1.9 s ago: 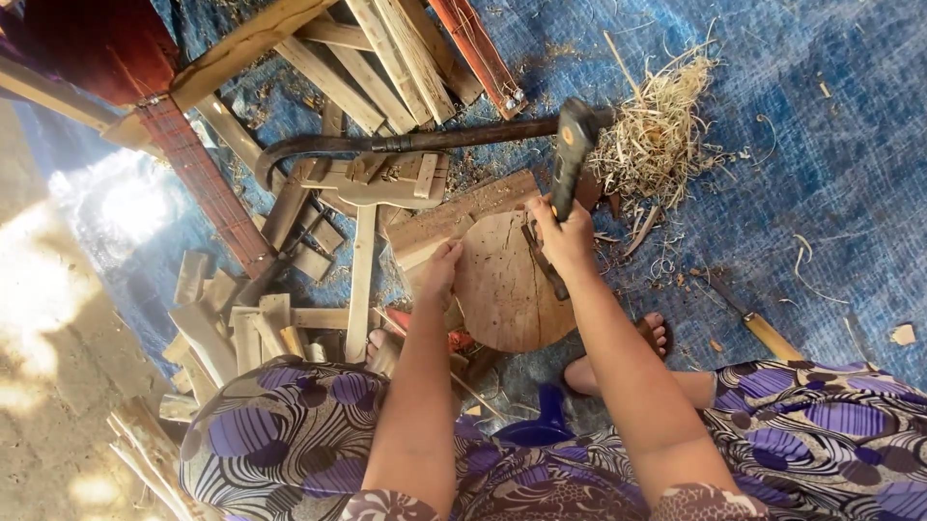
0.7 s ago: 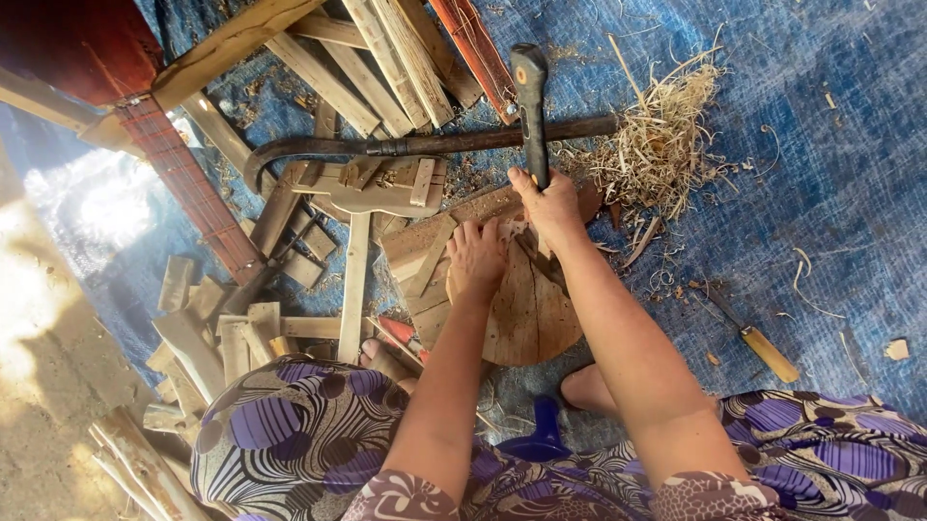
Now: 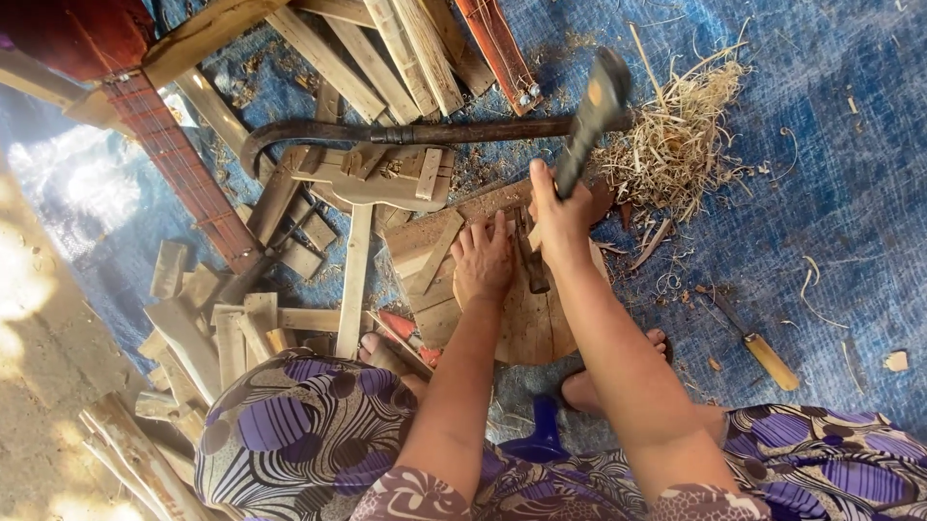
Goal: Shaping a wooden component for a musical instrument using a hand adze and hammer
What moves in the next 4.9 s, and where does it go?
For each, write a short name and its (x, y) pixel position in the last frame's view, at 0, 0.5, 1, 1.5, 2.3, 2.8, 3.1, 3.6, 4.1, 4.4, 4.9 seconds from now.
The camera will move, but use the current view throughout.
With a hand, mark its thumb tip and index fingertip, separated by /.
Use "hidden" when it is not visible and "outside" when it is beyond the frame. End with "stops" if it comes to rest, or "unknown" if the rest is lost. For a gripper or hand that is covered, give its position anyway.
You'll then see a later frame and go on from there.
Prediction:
claw hammer with black grip: (565, 181) (555, 253) (743, 323) (866, 411) (641, 352) (639, 344) stops
round wooden disc with braces: (527, 294) (527, 294) (527, 294) (527, 294) (527, 294) (543, 289) (577, 280) (523, 290) (512, 288) stops
left hand: (507, 239)/(498, 216) (504, 237)/(496, 215) (504, 235)/(511, 217) (568, 241)/(555, 252) (425, 165)/(433, 163) (474, 195)/(473, 196) (474, 191)/(474, 211) (384, 161)/(421, 192) (362, 161)/(410, 193) (353, 149)/(403, 180) (332, 163)/(392, 187)
right hand: (536, 163)/(535, 188) (539, 228)/(537, 254) (669, 238)/(640, 280) (716, 244)/(689, 281) (632, 316)/(619, 308) (597, 278)/(616, 271) (615, 264)/(633, 250) (495, 319)/(482, 315) (450, 283)/(453, 275) (427, 263)/(431, 263) (424, 292)/(417, 280)

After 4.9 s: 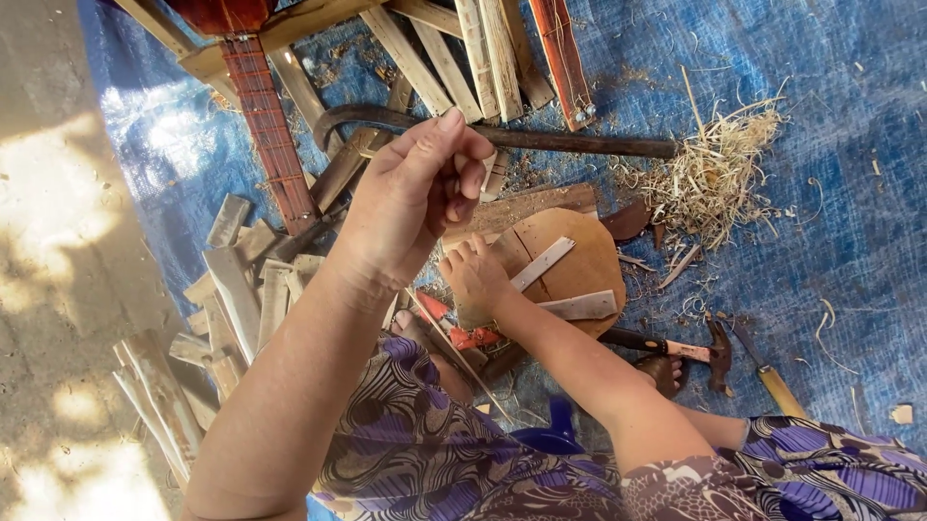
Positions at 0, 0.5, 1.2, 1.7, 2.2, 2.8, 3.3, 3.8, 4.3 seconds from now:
short thin wooden strip: hidden hidden (525, 236) (511, 249) (511, 251) (510, 255) (516, 250) stops
left hand: (445, 114)/(481, 149) (445, 107)/(478, 141) (480, 133)/(490, 163) (502, 143)/(501, 164) stops
right hand: (456, 280)/(450, 268) (457, 287)/(448, 277) (556, 214)/(569, 201) (537, 228)/(543, 213) (537, 229)/(544, 217) (539, 237)/(528, 218) (554, 234)/(547, 230) (548, 234)/(551, 216) (542, 226)/(551, 215)

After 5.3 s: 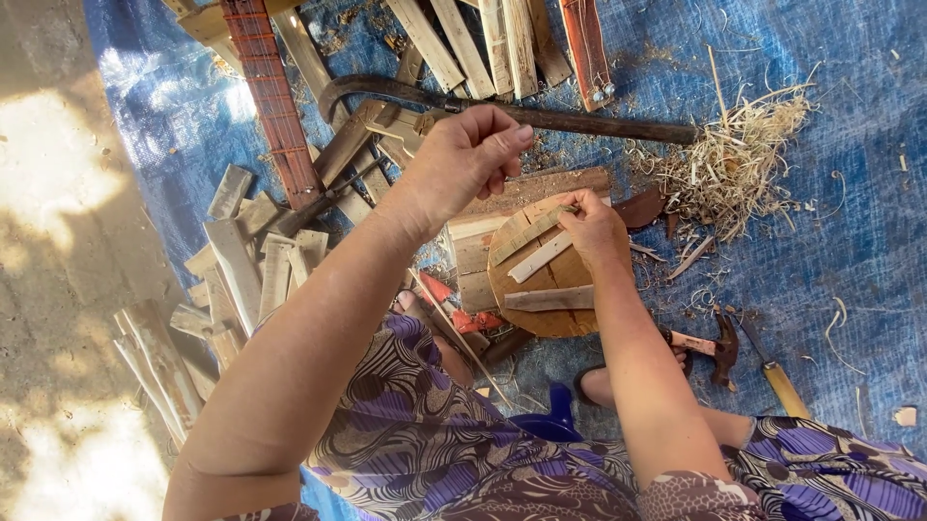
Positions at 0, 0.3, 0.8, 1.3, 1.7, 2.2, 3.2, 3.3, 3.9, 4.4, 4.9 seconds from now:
claw hammer with black grip: (672, 339) (672, 339) (672, 339) (672, 339) (672, 339) (672, 339) (672, 339) (672, 339) (672, 348) (671, 359) (620, 314)
left hand: (525, 131)/(520, 145) (522, 212)/(507, 215) (522, 246)/(507, 243) (520, 247)/(505, 243) (518, 244)/(505, 240) (520, 247)/(506, 239) (524, 244)/(507, 244) stops
right hand: (561, 220)/(566, 213) (554, 218)/(559, 213) (551, 219)/(554, 212) (551, 217)/(553, 193) (546, 217)/(552, 198) (549, 218)/(553, 198) (549, 219)/(553, 199) (556, 217)/(562, 190) (671, 323)/(719, 352) (686, 335)/(715, 340) (599, 282)/(618, 252)

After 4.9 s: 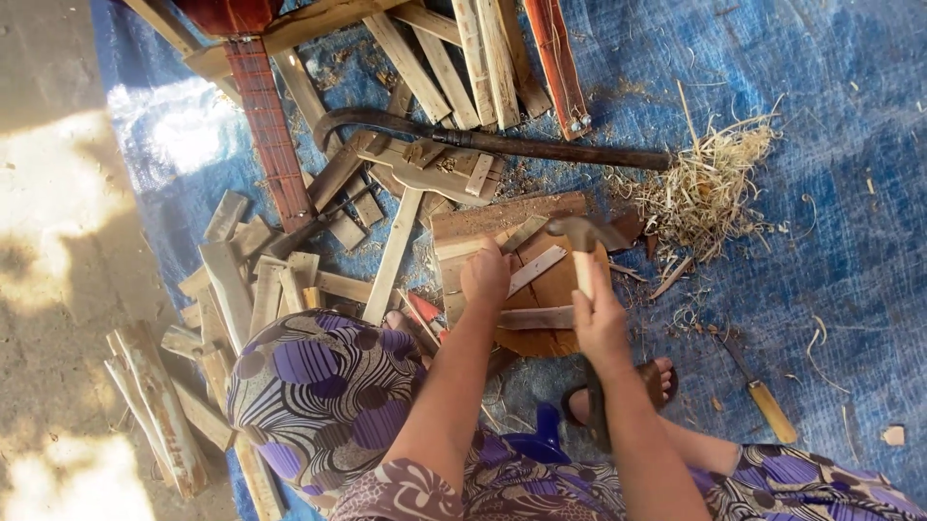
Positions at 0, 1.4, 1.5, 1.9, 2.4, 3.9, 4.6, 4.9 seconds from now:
claw hammer with black grip: (592, 318) (586, 291) (586, 289) (574, 292) (566, 285) (576, 294) (600, 317) (649, 333)
left hand: (510, 255)/(492, 259) (510, 259)/(495, 256) (510, 258)/(495, 256) (509, 262)/(494, 260) (507, 261)/(494, 261) (502, 263)/(495, 266) (501, 262)/(479, 258) (484, 244)/(474, 248)
right hand: (575, 290)/(593, 261) (561, 271)/(579, 237) (560, 272)/(579, 237) (556, 273)/(566, 241) (547, 269)/(555, 237) (556, 274)/(567, 243) (591, 283)/(608, 253) (647, 311)/(665, 296)

